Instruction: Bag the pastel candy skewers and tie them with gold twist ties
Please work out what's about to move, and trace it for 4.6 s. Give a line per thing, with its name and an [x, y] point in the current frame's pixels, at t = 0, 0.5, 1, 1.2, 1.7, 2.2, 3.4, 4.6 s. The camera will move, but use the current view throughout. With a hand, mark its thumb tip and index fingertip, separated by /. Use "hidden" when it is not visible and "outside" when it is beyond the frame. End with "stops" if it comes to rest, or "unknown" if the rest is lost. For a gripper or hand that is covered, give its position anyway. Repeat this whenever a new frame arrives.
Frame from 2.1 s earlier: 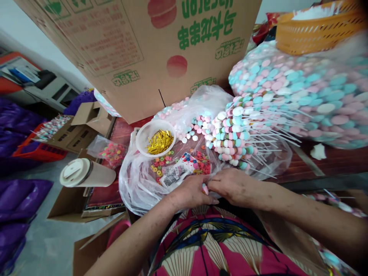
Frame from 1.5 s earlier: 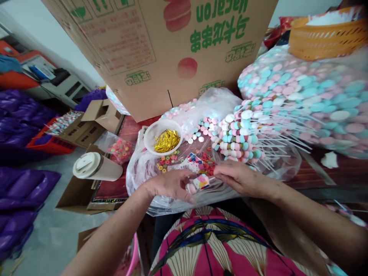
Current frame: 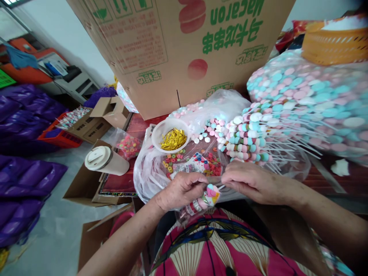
pastel candy skewer: [204, 199] [209, 193] [212, 189] [211, 190] [212, 185] [207, 180] [203, 174] [191, 182]
clear printed candy bag: [198, 204] [205, 196] [211, 194] [209, 194] [211, 187] [206, 182] [202, 176] [190, 188]
left hand: [209, 188]/[209, 190] [204, 191]/[214, 191] [206, 191]/[215, 196] [204, 190]/[211, 195] [207, 185]/[203, 186] [208, 176]/[209, 173] [207, 168]/[209, 169] [197, 179]/[200, 179]
right hand: [228, 184]/[228, 192] [229, 183]/[220, 189] [226, 184]/[219, 191] [225, 185]/[219, 192] [218, 188]/[210, 191] [220, 182]/[213, 189] [216, 159]/[214, 169] [197, 173]/[201, 183]

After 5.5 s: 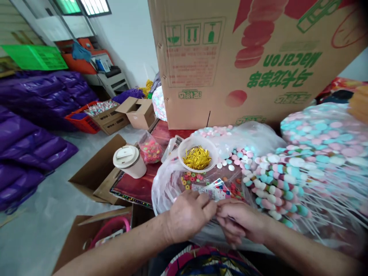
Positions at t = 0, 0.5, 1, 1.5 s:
pastel candy skewer: [217, 205] [174, 197] [181, 199] [189, 200]
clear printed candy bag: [217, 209] [174, 201] [181, 203] [189, 205]
left hand: [209, 212]/[210, 210] [178, 182]/[179, 185] unknown
right hand: [216, 217]/[219, 228] [198, 155]/[197, 159] [201, 152]/[200, 155] [194, 186]/[199, 193]

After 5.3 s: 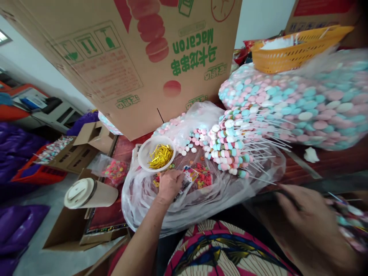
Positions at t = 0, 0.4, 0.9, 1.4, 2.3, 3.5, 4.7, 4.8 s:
clear printed candy bag: [184, 182] [182, 177] [192, 173] [185, 176] [168, 183] [172, 182] [197, 199] [199, 199]
pastel candy skewer: hidden hidden hidden hidden [213, 125] [200, 171] [202, 193] [202, 195]
left hand: [183, 175]/[184, 176] [182, 179]/[185, 180] [198, 183]/[199, 182] [183, 177]/[183, 188] [155, 185]/[165, 189] [158, 182]/[163, 195] [210, 217]/[204, 209] [214, 218]/[207, 208]
right hand: [259, 189]/[256, 183] [186, 177]/[188, 181] [200, 177]/[202, 182] [189, 165]/[199, 172] [232, 126]/[231, 130] [236, 162]/[227, 164] unknown

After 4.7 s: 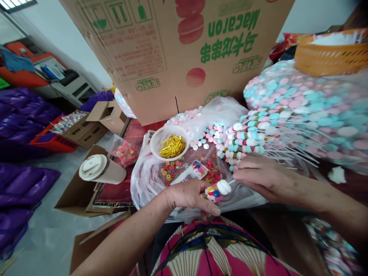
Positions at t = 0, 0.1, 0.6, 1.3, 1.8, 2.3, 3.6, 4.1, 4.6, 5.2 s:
clear printed candy bag: [210, 195] [212, 196] [212, 198] [202, 190] [187, 195] [184, 187] [151, 191] [155, 193] [167, 198] [163, 224]
pastel candy skewer: [216, 191] [216, 193] [213, 196] [202, 189] [187, 193] [184, 183] [151, 188] [155, 189] [168, 194] [164, 220]
gold twist tie: hidden hidden hidden hidden hidden hidden hidden [157, 165] [167, 182] [165, 198]
left hand: [224, 216]/[215, 206] [228, 218]/[218, 206] [212, 217]/[212, 200] [211, 191]/[208, 197] [190, 185]/[191, 191] [189, 186]/[192, 196] [151, 176]/[154, 179] [156, 176]/[159, 180] [169, 185]/[173, 188] [165, 198]/[174, 191]

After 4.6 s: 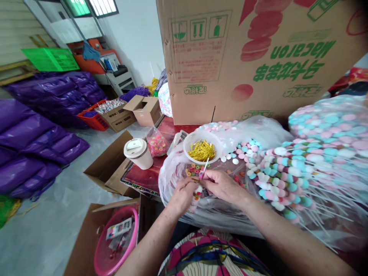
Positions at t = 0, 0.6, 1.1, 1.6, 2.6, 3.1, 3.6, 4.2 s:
clear printed candy bag: [196, 195] [195, 217] [189, 203] [221, 176] hidden hidden hidden hidden
pastel candy skewer: [197, 192] [196, 213] [188, 203] [221, 176] hidden hidden hidden hidden
gold twist tie: [198, 179] [202, 193] hidden hidden hidden hidden hidden hidden
clear printed candy bag: [215, 183] [215, 183] [215, 183] [215, 183] [215, 183] [218, 183] [218, 183] [236, 185]
left hand: [200, 184]/[202, 187] [201, 193]/[206, 191] [166, 163]/[201, 174] [189, 176]/[209, 216] [240, 205]/[233, 207] [212, 175]/[212, 177] [213, 176]/[214, 178] [241, 190]/[232, 196]
right hand: [199, 182]/[206, 188] [201, 196]/[202, 204] [215, 198]/[214, 204] [226, 202]/[224, 210] unknown

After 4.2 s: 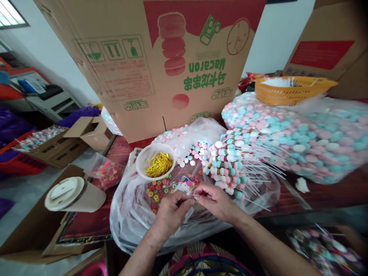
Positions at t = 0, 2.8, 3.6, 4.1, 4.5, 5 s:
clear printed candy bag: [189, 195] [185, 197] [181, 232] [180, 225] [181, 216] [189, 210]
pastel candy skewer: hidden [209, 189] [201, 213] [191, 214] [193, 214] [192, 208]
left hand: [193, 200]/[189, 208] [174, 203]/[174, 217] [212, 241]/[214, 207] [188, 265]/[185, 246] [191, 246]/[184, 232] [206, 226]/[201, 205]
right hand: [195, 195]/[193, 196] [237, 177]/[224, 179] [215, 202]/[212, 207] [214, 200]/[205, 202] [218, 207]/[208, 207] [209, 195]/[207, 199]

